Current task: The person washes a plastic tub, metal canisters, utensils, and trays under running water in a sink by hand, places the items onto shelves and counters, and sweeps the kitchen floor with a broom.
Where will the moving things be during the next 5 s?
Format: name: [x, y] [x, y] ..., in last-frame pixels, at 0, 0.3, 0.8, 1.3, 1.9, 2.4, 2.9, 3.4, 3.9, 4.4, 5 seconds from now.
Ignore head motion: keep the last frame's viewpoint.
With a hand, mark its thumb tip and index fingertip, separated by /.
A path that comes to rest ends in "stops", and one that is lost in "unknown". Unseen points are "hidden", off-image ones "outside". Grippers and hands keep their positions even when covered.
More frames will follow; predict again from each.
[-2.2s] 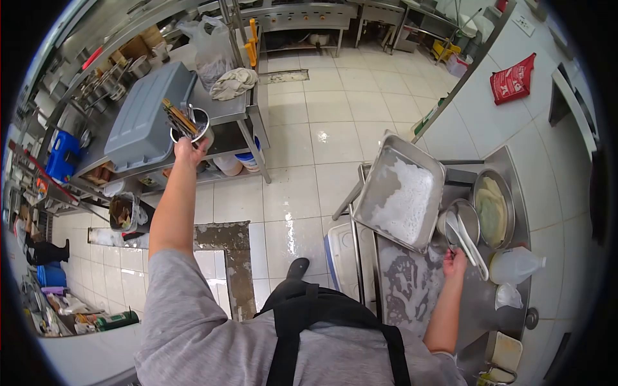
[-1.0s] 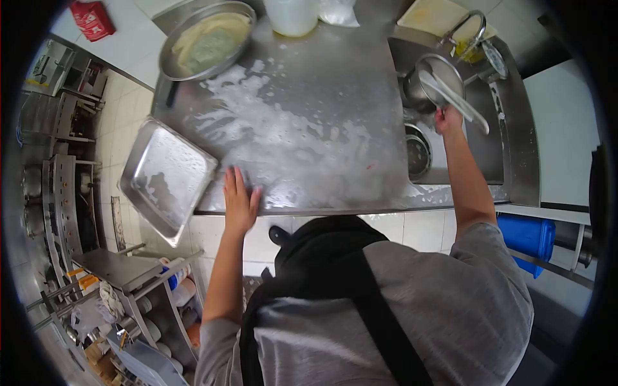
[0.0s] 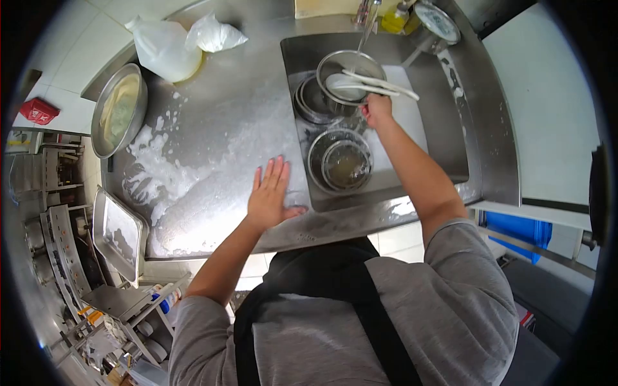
large steel canister: [350, 79] [347, 68] [355, 79] [379, 104] [386, 104] [380, 93] [359, 81] [348, 58] [298, 58] [248, 87] [248, 87]
white plastic rice paddles: [372, 86] [376, 75] [370, 43] [363, 69] [372, 52] [373, 46] [363, 44] [306, 33] [178, 130] [151, 273] [147, 270]
small round steel tins: hidden hidden hidden [378, 112] [384, 111] [378, 102] [363, 86] [346, 68] [295, 64] [241, 85] [255, 72]
left hand: [301, 213]/[287, 165] [360, 84]/[361, 53] [384, 49]/[379, 47] [371, 32]/[377, 38] [376, 35]/[374, 35] [377, 18]/[369, 18] [378, 34]/[371, 38] [314, 55]/[299, 52] [190, 115]/[185, 103] [148, 265]/[144, 259] [138, 263]/[134, 260]
right hand: [369, 94]/[367, 94] [368, 80]/[366, 73] [377, 78]/[373, 62] [401, 112]/[398, 89] [409, 118]/[408, 97] [404, 105]/[404, 83] [382, 89]/[379, 64] [375, 69]/[372, 47] [329, 60]/[319, 42] [255, 68]/[255, 65] [274, 40]/[264, 35]

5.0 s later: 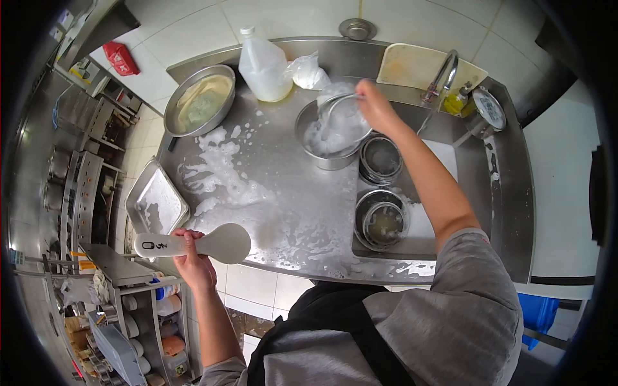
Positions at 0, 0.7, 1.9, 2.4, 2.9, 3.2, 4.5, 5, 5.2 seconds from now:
white plastic rice paddles: [193, 244] [409, 164] [351, 204] [348, 206] [340, 201] [342, 203] [394, 189] [414, 156] [423, 146]
small round steel tins: [343, 121] [421, 124] [414, 130] [420, 125] [438, 125] [437, 119] [420, 127] [426, 127] [433, 117]
left hand: [187, 234]/[185, 230] [421, 163]/[417, 155] [355, 189]/[350, 181] [352, 191]/[346, 183] [345, 188]/[339, 181] [346, 189]/[341, 182] [408, 169]/[402, 169] [420, 129]/[418, 134] [426, 117]/[425, 121]
right hand: [365, 100]/[358, 92] [427, 128]/[424, 121] [424, 136]/[421, 127] [431, 127]/[432, 116] [440, 122]/[426, 113] [439, 115]/[426, 103] [421, 113]/[414, 109] [438, 118]/[435, 114] [434, 122]/[431, 115]

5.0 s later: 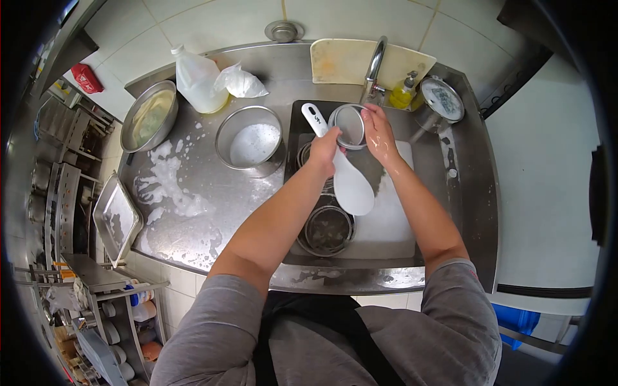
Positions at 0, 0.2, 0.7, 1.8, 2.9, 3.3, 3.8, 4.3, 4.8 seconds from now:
large steel canister: [250, 141] [250, 141] [250, 141] [251, 141] [353, 125] [347, 127] [347, 117] [340, 128] [340, 120]
white plastic rice paddles: [337, 158] [349, 146] [347, 142] [117, 156] [105, 244] [118, 248] [124, 248] [138, 236] [138, 247]
small round steel tins: [349, 125] [357, 114] [370, 112] [170, 142] [132, 237] [147, 240] [153, 240] [170, 229] [166, 236]
left hand: [341, 129]/[341, 134] [350, 114]/[351, 119] [363, 115]/[359, 116] [150, 163]/[135, 139] [120, 247]/[110, 235] [133, 251]/[123, 238] [140, 251]/[130, 237] [154, 239]/[144, 223] [150, 243]/[142, 232]
right hand: [360, 114]/[360, 110] [353, 119]/[352, 112] [382, 114]/[389, 95] [258, 150]/[258, 143] [386, 129]/[374, 129] [358, 94]/[355, 105] [344, 82]/[352, 88] [332, 108]/[346, 117] [371, 102]/[361, 105]

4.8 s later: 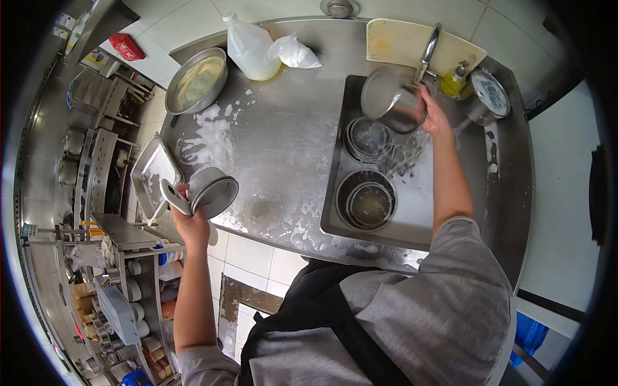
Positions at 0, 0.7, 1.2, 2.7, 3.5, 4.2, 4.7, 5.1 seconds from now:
large steel canister: [393, 98] [395, 99] [377, 142] [418, 145] [408, 98] [401, 118] [403, 125] [401, 118]
white plastic rice paddles: [182, 203] [194, 194] [218, 161] [405, 111] [399, 80] [392, 100] [393, 105] [389, 106]
small round steel tins: [212, 193] [229, 187] [256, 166] [407, 153] hidden hidden hidden hidden
left hand: [195, 199]/[187, 188] [208, 190]/[201, 181] [233, 159]/[227, 145] [405, 92]/[394, 80] [270, 222]/[264, 205] [260, 348]/[253, 342] [258, 338]/[250, 331] [269, 348]/[261, 343]
right hand: [424, 84]/[414, 86] [404, 90]/[404, 86] [414, 135]/[408, 133] [434, 192]/[425, 187] [419, 132]/[416, 127] [411, 142]/[406, 137] stops

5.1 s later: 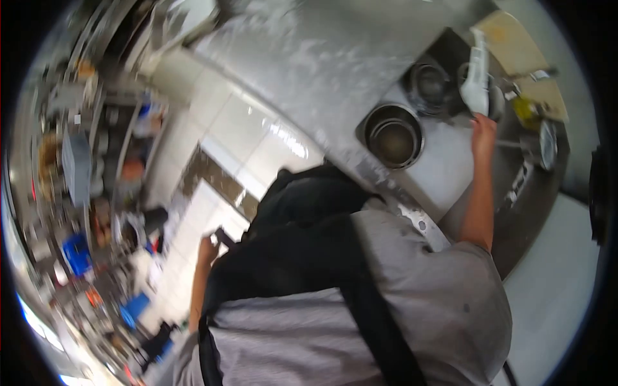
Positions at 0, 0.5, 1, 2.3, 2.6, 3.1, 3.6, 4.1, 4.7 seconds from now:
large steel canister: [480, 94] [477, 97] [481, 95] [494, 95] [491, 91] [485, 85] [485, 77] [377, 47] [111, 58]
white plastic rice paddles: [477, 77] [478, 73] [486, 72] [502, 72] [498, 69] [493, 64] [490, 50] [322, 6] [89, 73]
left hand: [220, 241]/[214, 232] [231, 246]/[225, 238] [247, 226]/[269, 223] [226, 248]/[222, 244] [223, 235]/[219, 230] [225, 250]/[222, 246] [212, 243]/[210, 240] [185, 231]/[188, 230] [120, 165]/[131, 163]
right hand: [473, 121]/[475, 114] [483, 120]/[486, 112] [484, 119]/[489, 112] [488, 120]/[489, 115] [483, 117]/[485, 111] [481, 110]/[485, 104] [489, 99]/[492, 89] [394, 79]/[389, 65] [116, 62]/[109, 68]

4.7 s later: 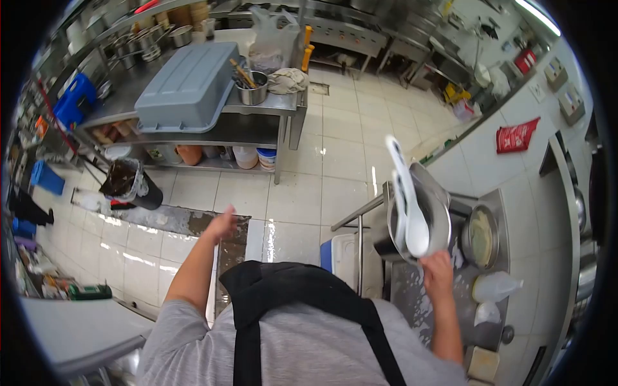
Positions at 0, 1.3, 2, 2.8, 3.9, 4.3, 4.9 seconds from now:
steel canister with utensils: [252, 88] [252, 88] [252, 88] [253, 82] [194, 70] [204, 68] [260, 100]
large steel canister: [415, 224] [258, 34] [199, 67] [218, 53] [218, 53] [218, 53] hidden
white plastic rice paddles: [407, 198] [240, 19] [191, 60] [207, 51] stops
gray plastic tub: [188, 87] [158, 77] [183, 88] [206, 75] stops
rectangular steel tray: [430, 183] [430, 183] [430, 183] [430, 183] [419, 202] [427, 260] [434, 385]
left hand: [232, 207]/[236, 212] [143, 111]/[141, 99] [163, 124]/[164, 115] [253, 88]/[244, 89] [188, 79]/[193, 79] [201, 79]/[207, 79] [399, 219]/[404, 200]
right hand: [427, 266]/[424, 261] [275, 33]/[265, 29] [206, 68]/[203, 67] [335, 230]/[342, 227] [393, 232]/[389, 228] [386, 303]/[380, 295] outside

